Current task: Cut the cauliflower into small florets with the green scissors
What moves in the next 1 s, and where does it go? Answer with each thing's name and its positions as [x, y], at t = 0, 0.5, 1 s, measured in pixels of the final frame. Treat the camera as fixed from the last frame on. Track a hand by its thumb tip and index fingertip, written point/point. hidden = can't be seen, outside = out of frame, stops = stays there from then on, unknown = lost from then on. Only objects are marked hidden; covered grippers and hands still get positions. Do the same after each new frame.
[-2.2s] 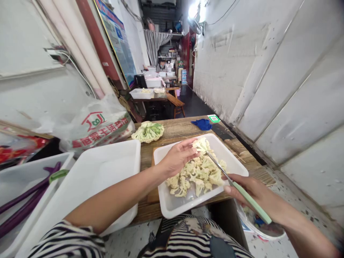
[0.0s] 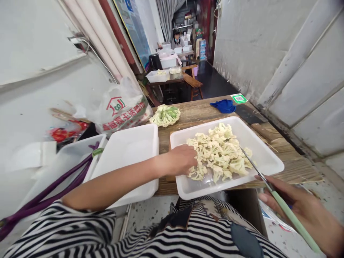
left hand: [192, 170]/[193, 166] [195, 162]/[206, 158] [189, 152]/[194, 141]

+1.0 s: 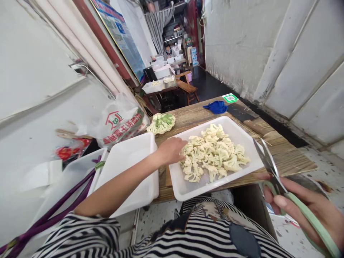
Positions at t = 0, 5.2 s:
left hand: [184, 155]/[188, 144] [133, 164]/[137, 159]

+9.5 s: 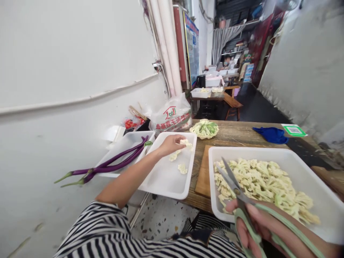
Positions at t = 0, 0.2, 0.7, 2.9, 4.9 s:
green-handled scissors: [247, 208] [246, 205] [268, 211] [326, 236] hidden
branched cauliflower floret: [186, 143] [209, 148] [229, 159] hidden hidden
left hand: [185, 146]/[186, 141] [204, 149]/[207, 140] [228, 163]/[232, 155] [229, 200]/[258, 184] [171, 143]/[166, 144]
right hand: [249, 208]/[230, 214] [236, 197]/[237, 228] [254, 206]/[263, 234] [317, 225]/[300, 240] unknown

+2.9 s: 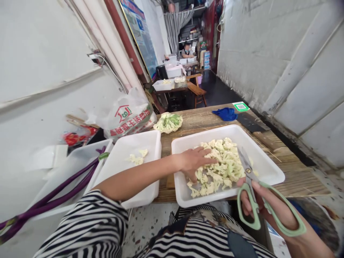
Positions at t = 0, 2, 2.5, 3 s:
green-handled scissors: [255, 186] hidden hidden [260, 177]
left hand: [196, 183]/[217, 160] [130, 147]/[126, 149] [152, 151]/[154, 146] [198, 173]/[215, 151]

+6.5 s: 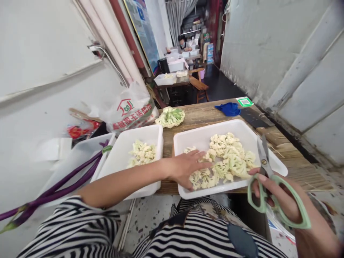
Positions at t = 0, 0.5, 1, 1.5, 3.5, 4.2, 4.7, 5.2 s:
green-handled scissors: hidden [268, 179] [267, 180] [267, 180] [273, 180] [279, 181] [277, 178] hidden
handful of cauliflower florets: hidden hidden hidden hidden hidden [247, 159] [243, 162] [239, 160]
left hand: [191, 190]/[213, 163] [197, 178]/[226, 178] [201, 174]/[224, 180] [200, 177]/[217, 181] [187, 159]/[195, 127] [225, 174]/[250, 170] [226, 177]/[249, 171] [227, 171]/[242, 168]

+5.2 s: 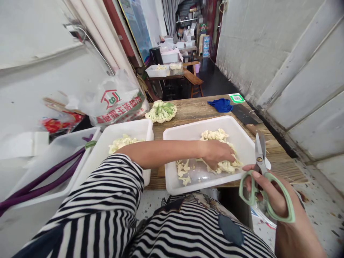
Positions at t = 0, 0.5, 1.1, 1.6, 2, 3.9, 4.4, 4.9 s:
green-handled scissors: hidden hidden [261, 174] [263, 179] [266, 170] hidden hidden [236, 173]
handful of cauliflower florets: [228, 156] [196, 129] [129, 143] hidden hidden hidden hidden hidden
left hand: [216, 167]/[231, 164] [189, 139]/[196, 131] [129, 147]/[133, 132] [200, 165]/[225, 147] [206, 159]/[224, 147] [164, 111]/[157, 99] [167, 112]/[163, 100] [165, 106]/[164, 101]

